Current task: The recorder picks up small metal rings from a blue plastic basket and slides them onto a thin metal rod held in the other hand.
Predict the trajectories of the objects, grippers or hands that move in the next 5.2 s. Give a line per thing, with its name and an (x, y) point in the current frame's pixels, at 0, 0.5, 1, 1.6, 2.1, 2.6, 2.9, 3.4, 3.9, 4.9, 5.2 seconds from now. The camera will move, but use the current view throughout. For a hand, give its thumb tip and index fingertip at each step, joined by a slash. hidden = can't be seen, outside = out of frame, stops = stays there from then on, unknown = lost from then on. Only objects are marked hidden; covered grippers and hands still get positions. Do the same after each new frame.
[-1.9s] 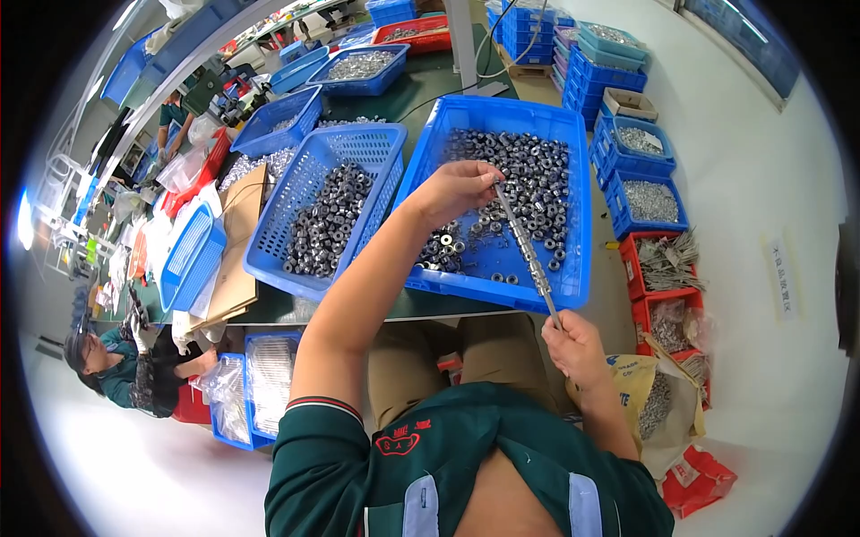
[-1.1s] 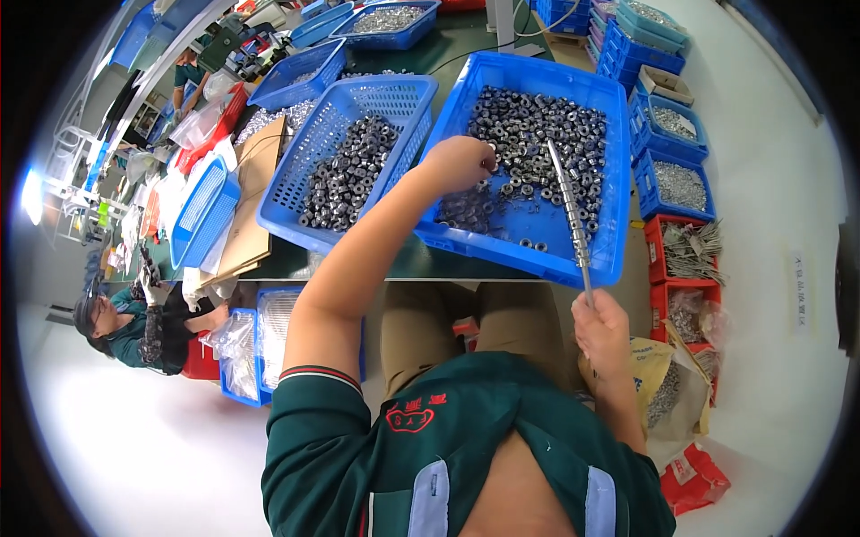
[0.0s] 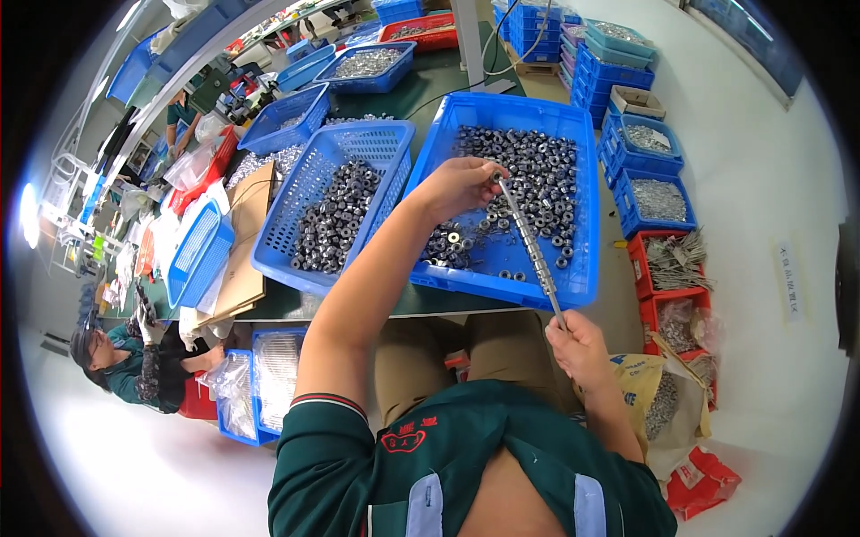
small metal ring: (497, 177) (517, 210) hidden hidden hidden hidden hidden hidden hidden hidden hidden
small metal ring: hidden hidden hidden hidden hidden (487, 172) (495, 178) (507, 189) hidden hidden hidden
left hand: (494, 163)/(507, 176) (517, 200)/(522, 206) (465, 230)/(472, 220) (469, 220)/(475, 214) (465, 221)/(465, 217) (487, 170)/(498, 167) (493, 177)/(505, 176) (505, 174)/(514, 190) (491, 203)/(493, 201) (484, 165)/(485, 169) (487, 172)/(487, 175)

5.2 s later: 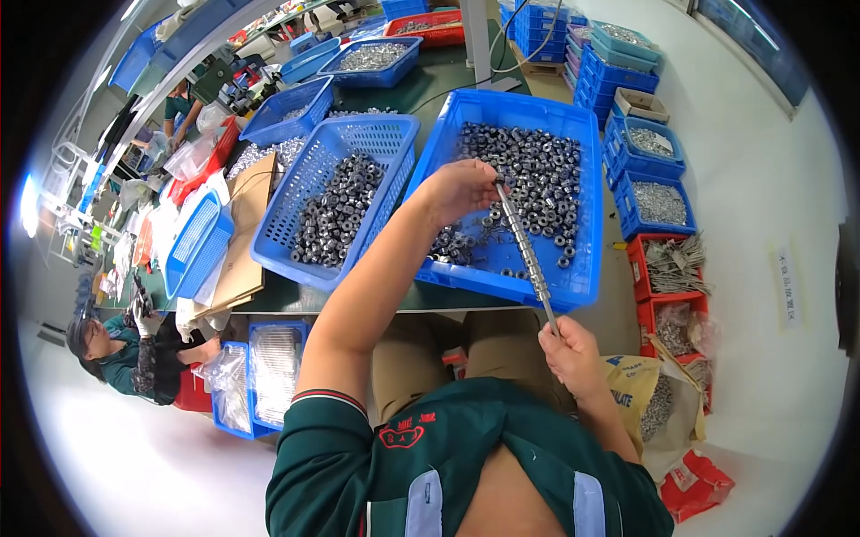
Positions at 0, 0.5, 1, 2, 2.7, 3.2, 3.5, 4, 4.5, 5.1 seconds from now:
thin metal rod: (532, 262) (534, 263) (532, 260) (363, 224) (558, 248) (563, 248) (558, 244) (557, 244) (569, 238) (565, 238)
left hand: (492, 169)/(491, 172) (495, 184)/(503, 178) (496, 190)/(508, 179) (381, 195)/(387, 183) (440, 217)/(446, 203) (442, 261)/(464, 234) (485, 235)/(489, 207) (437, 277)/(441, 252) (524, 260)/(518, 246) (542, 302)/(560, 306)
right hand: (544, 334)/(546, 343) (545, 335)/(547, 344) (546, 326)/(546, 335) (350, 215)/(360, 224) (561, 319)/(561, 327) (566, 325)/(567, 332) (564, 327)/(564, 335) (565, 333)/(568, 340) (570, 329)/(571, 336) (572, 322)/(570, 328)

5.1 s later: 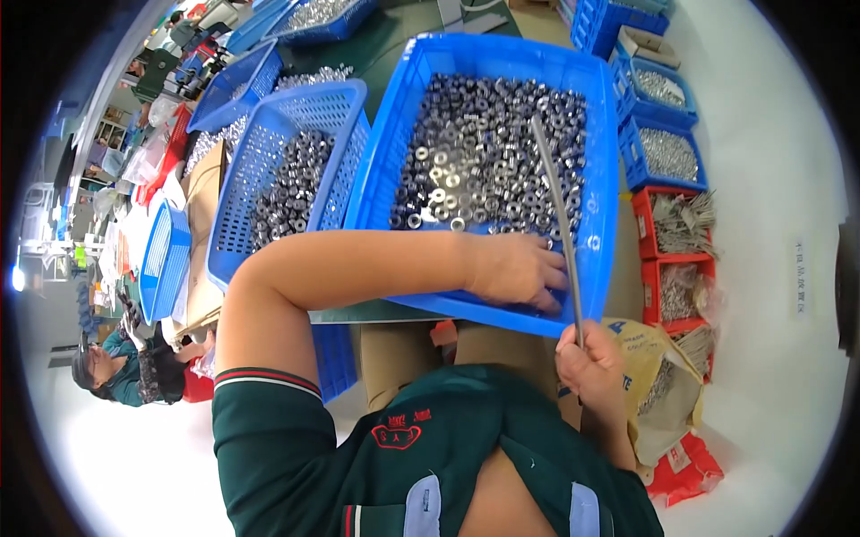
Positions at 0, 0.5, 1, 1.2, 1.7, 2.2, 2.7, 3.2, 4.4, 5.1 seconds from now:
thin metal rod: (566, 235) (573, 230) (579, 235) (582, 235) (580, 236) (574, 232) (555, 244) (553, 255) (525, 274) (527, 258)
small metal ring: hidden hidden hidden hidden hidden hidden (504, 133) (527, 190) (530, 287) (529, 271)
small metal ring: hidden hidden hidden hidden hidden hidden hidden hidden (472, 167) (514, 215)
left hand: (534, 308)/(556, 312) (475, 230)/(489, 216) (506, 222)/(509, 209) (522, 229)/(529, 215) (512, 223)/(518, 216) (522, 196)/(524, 186) (492, 125)/(513, 129) (525, 194)/(534, 185) (470, 170)/(464, 161) (511, 216)/(521, 164)
right hand: (567, 347)/(564, 350) (570, 331)/(568, 339) (573, 322)/(570, 327) (576, 318)/(571, 327) (575, 317)/(571, 324) (577, 320)/(570, 326) (577, 337)/(559, 341) (574, 347)/(556, 354) (549, 355)/(542, 365) (545, 345)/(533, 357)

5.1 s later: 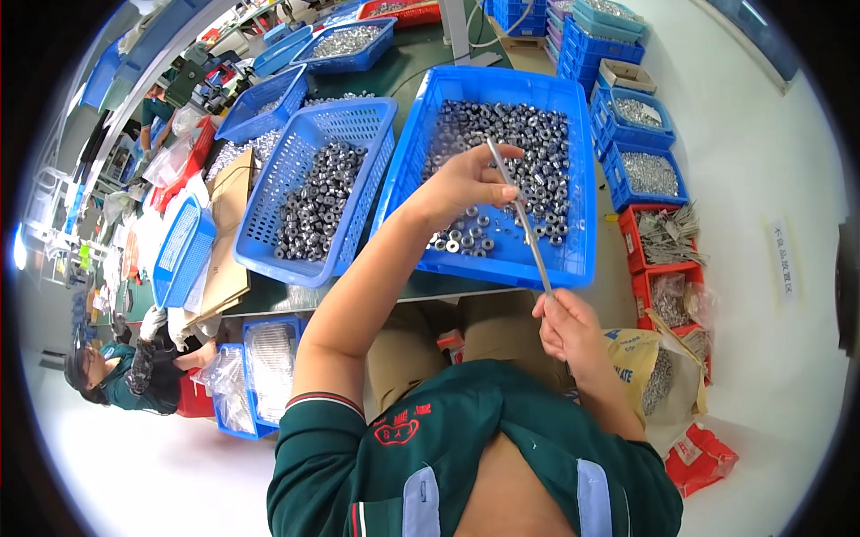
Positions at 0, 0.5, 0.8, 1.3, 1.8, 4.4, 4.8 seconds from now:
thin metal rod: (528, 228) (545, 228) (544, 231) (544, 231) (540, 232) (536, 239) (536, 232)
small metal ring: (531, 239) (550, 240) (548, 244) (548, 244) (544, 245) stops
small metal ring: (516, 196) (547, 233) (545, 237) (545, 236) (541, 237) (540, 250) (540, 244)
small metal ring: hidden hidden hidden hidden hidden (492, 157) (527, 214)
left hand: (514, 192)/(518, 160) (469, 185)/(472, 170) (467, 202)/(472, 193) (467, 210)/(477, 203) (488, 191)/(489, 189) (487, 152)/(498, 153) (524, 218)/(533, 212)

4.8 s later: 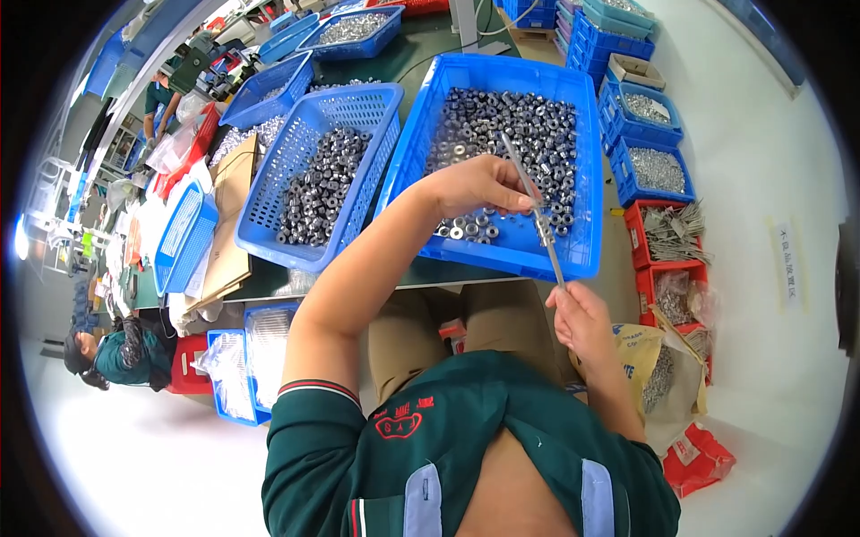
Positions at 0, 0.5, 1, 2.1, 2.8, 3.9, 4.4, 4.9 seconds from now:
thin metal rod: (542, 222) (561, 226) (555, 227) (541, 228) hidden (541, 225) (541, 224) (546, 219)
small metal ring: (548, 240) (567, 248) (563, 251) (551, 252) hidden (552, 254) (550, 250) (554, 245)
small metal ring: hidden hidden hidden hidden hidden (490, 132) (505, 140) (526, 169)
left hand: (530, 206)/(540, 201) (490, 195)/(500, 186) (498, 177)/(502, 172) (514, 168)/(522, 162) (454, 175)/(455, 163) (475, 125)/(480, 122) (499, 129)/(502, 129) (524, 165)/(530, 165)
right hand: (560, 294)/(553, 307) (576, 298)/(569, 311) (573, 300)/(568, 314) (576, 302)/(566, 323) unknown

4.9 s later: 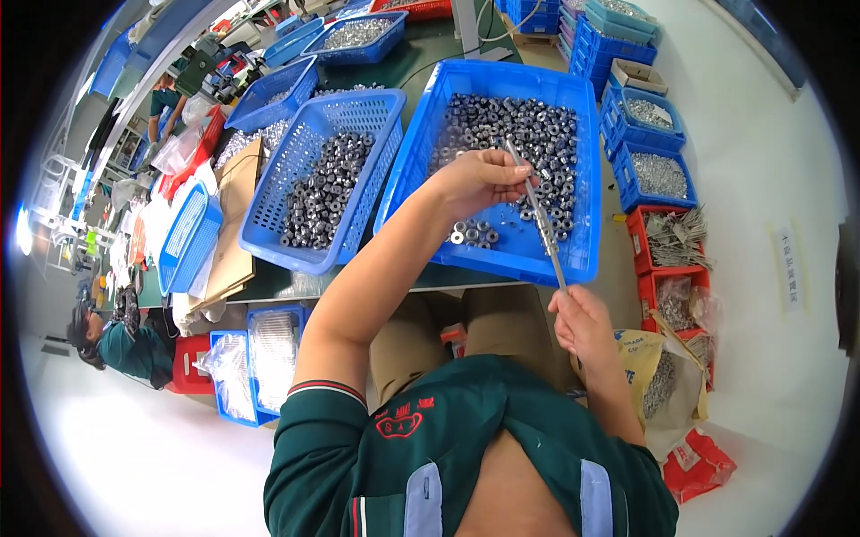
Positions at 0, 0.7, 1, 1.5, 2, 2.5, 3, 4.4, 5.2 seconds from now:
small metal ring: hidden hidden hidden (486, 151) (507, 157) hidden hidden hidden hidden
left hand: (523, 170)/(529, 171) (465, 208)/(470, 201) (466, 225)/(474, 216) (483, 144)/(493, 145) (501, 144)/(514, 160) (504, 174)/(504, 176) (480, 226)/(491, 220) (501, 145)/(516, 152) (507, 185)/(509, 184)

